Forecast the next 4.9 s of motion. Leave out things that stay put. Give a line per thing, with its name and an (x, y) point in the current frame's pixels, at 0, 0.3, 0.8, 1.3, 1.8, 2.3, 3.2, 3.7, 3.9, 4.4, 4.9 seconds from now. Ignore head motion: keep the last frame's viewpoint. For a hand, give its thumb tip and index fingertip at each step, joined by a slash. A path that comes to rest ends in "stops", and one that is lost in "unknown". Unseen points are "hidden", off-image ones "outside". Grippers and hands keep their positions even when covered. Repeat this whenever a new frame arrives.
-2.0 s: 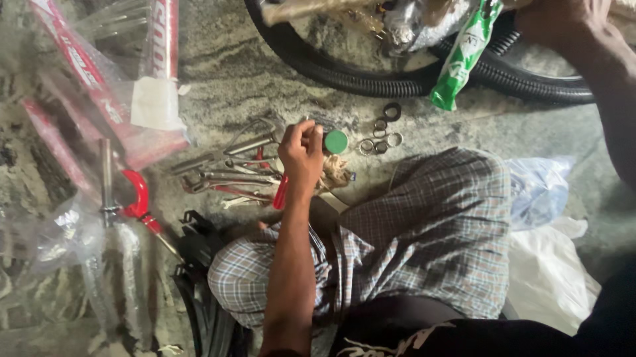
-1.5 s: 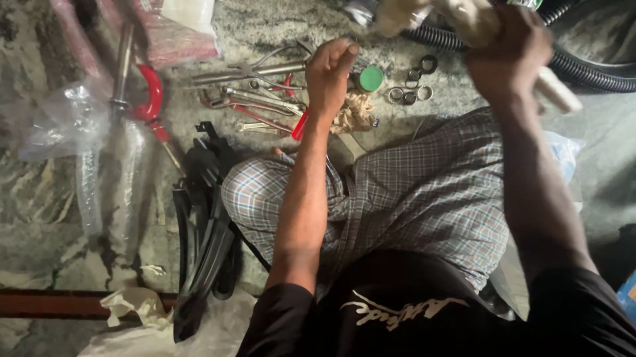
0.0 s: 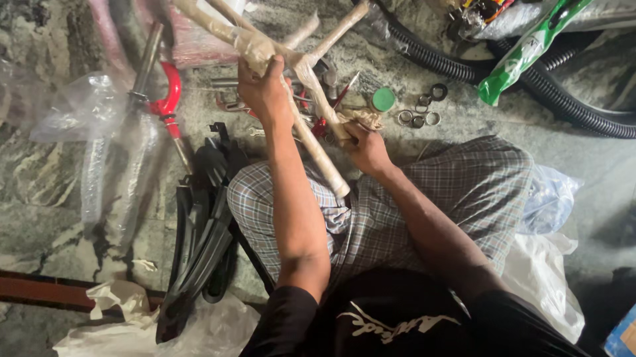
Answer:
wrapped metal stand with tubular legs: (278, 55) (260, 51) (238, 52) (261, 70) (274, 47) (235, 59) (240, 86) (280, 73) (200, 51) (206, 72) (212, 75)
clear plastic wrap strip: hidden hidden hidden hidden hidden (330, 133) (345, 140) (336, 120) (332, 110) (347, 125) (340, 131)
left hand: (279, 59)/(260, 49) (256, 63)/(238, 46) (237, 74)/(209, 39) (214, 108)/(240, 59) (320, 81)/(316, 49) (254, 56)/(261, 65) (263, 62)/(268, 70) (261, 51)/(272, 51) (230, 29)/(251, 32) (207, 69)/(238, 51) (219, 80)/(250, 62)
right hand: (344, 144)/(344, 129) (339, 142)/(344, 127) (338, 99)/(337, 87) (327, 124)/(332, 95) (333, 114)/(342, 101) (364, 130)/(358, 117) (362, 147)/(354, 149) (334, 142)/(331, 129) (327, 120)/(332, 103) (357, 135)/(363, 132) (361, 126)/(352, 127)

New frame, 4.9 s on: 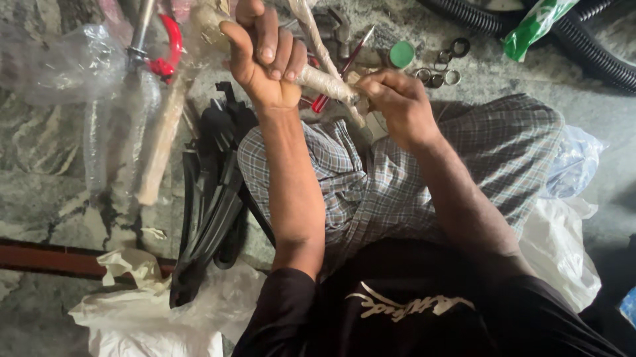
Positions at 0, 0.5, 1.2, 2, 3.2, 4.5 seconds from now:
wrapped metal stand with tubular legs: (214, 28) (234, 26) (246, 28) (268, 25) (297, 20) outside
clear plastic wrap strip: (353, 96) (361, 120) (384, 38) (347, 108) (349, 113) (416, 43)
brown paper wrapping strip: hidden hidden (357, 84) (362, 63) (386, 50) (361, 87)
left hand: (222, 34)/(257, 12) (268, 18)/(289, 14) (286, 9)/(299, 25) (322, 19)/(335, 10) (350, 14)/outside (373, 38)/(368, 20)
right hand: (376, 91)/(366, 92) (366, 134)/(358, 133) (411, 75)/(403, 63) (352, 143)/(348, 140) (366, 138)/(358, 133) (418, 66)/(423, 52)

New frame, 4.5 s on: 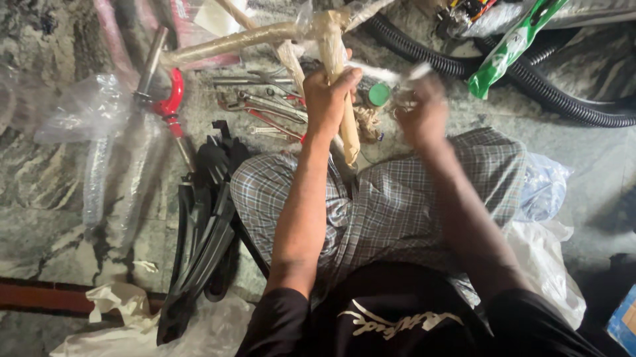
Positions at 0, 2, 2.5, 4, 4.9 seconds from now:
wrapped metal stand with tubular legs: (323, 30) (295, 48) (267, 43) (294, 73) (306, 95)
clear plastic wrap strip: (393, 75) (413, 18) (405, 190) (389, 90) (382, 109)
brown paper wrapping strip: (346, 114) (349, 95) (327, 65) (273, 41) (287, 64)
left hand: (354, 71)/(349, 57) (287, 49)/(283, 39) (245, 46)/(246, 36) (292, 74)/(315, 83) (336, 79)/(346, 86)
right hand: (396, 95)/(399, 82) outside (444, 208)/(433, 185) (386, 95)/(383, 88) (396, 116)/(383, 111)

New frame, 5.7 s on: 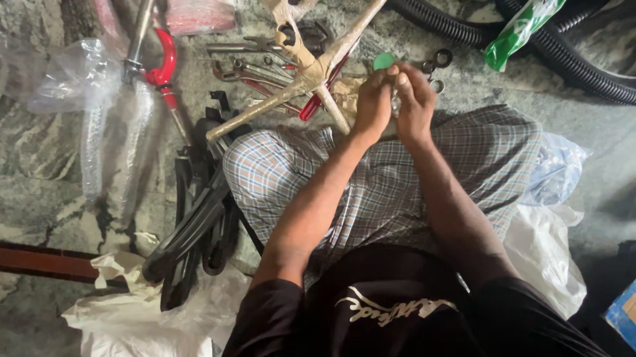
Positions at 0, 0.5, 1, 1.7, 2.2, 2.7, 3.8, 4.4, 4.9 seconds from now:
clear plastic wrap strip: (396, 81) (396, 51) (400, 72) (399, 95) hidden hidden hidden (405, 113) (607, 160)
left hand: (392, 75)/(399, 71) (387, 74)/(399, 69) (407, 83)/(404, 75) (396, 81)/(392, 75) (396, 86)/(412, 78) (331, 95)/(365, 74) (315, 86)/(369, 64) (356, 91)/(359, 87) (309, 57)/(281, 49)
right hand: (402, 76)/(399, 59) (383, 81)/(388, 77) (393, 85)/(391, 72) (396, 89)/(379, 80) (410, 67)/(413, 52) (349, 97)/(353, 68) (365, 164)/(360, 128) (399, 116)/(404, 104) (585, 150)/(589, 148)

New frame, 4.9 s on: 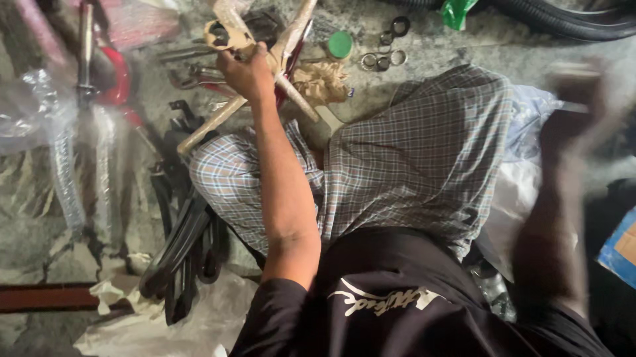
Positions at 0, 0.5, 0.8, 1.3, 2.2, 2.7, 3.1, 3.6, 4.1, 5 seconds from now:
wrapped metal stand with tubular legs: (256, 60) (241, 58) (238, 30) (227, 7) (212, 29) (221, 35) (205, 30) (242, 23) (236, 20) (243, 22)
brown paper wrapping strip: (229, 32) (220, 54) (273, 109) (257, 63) (249, 91) (255, 98) (243, 128) (313, 10) (287, 131) (231, 147)
left hand: (260, 41)/(230, 38) (243, 38)/(219, 34) (252, 21)/outside (245, 29)/outside (185, 34)/(199, 6) (203, 26)/(228, 11) (180, 30)/(198, 14) (226, 18)/outside (227, 18)/outside (245, 13)/outside

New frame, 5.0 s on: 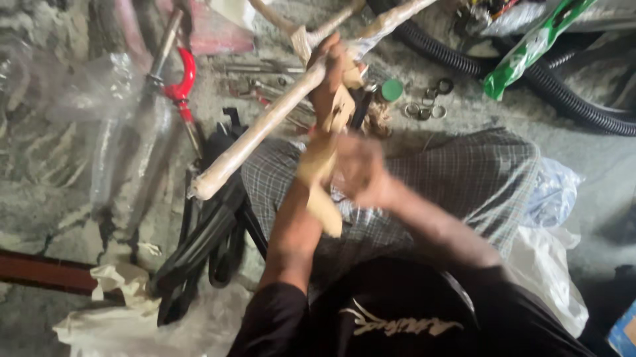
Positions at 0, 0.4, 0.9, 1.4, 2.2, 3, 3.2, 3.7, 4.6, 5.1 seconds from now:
wrapped metal stand with tubular legs: (333, 58) (319, 46) (338, 51) (382, 16) (313, 42) (306, 46) (303, 45) (308, 48) (307, 51) (308, 58)
brown paper wrapping strip: (323, 159) (338, 151) (350, 151) (366, 125) (347, 78) (327, 129) (325, 103) (342, 100) (337, 135) (352, 120)
left hand: (334, 51)/(336, 30) (287, 46)/(307, 20) (312, 54)/(349, 34) (379, 77)/(363, 36) (293, 49)/(313, 39) (283, 53)/(290, 20) (281, 51)/(269, 22) (282, 63)/(290, 31) (270, 63)/(288, 37) (263, 61)/(290, 38)
right hand: (347, 157)/(347, 150) (343, 180)/(343, 171) (361, 125)/(364, 122) (385, 75)/(398, 57) (358, 94)/(360, 86) (344, 157)/(350, 146) (350, 137)/(345, 127) (354, 104)/(354, 82) (361, 153)/(357, 152) (384, 159)/(385, 157)

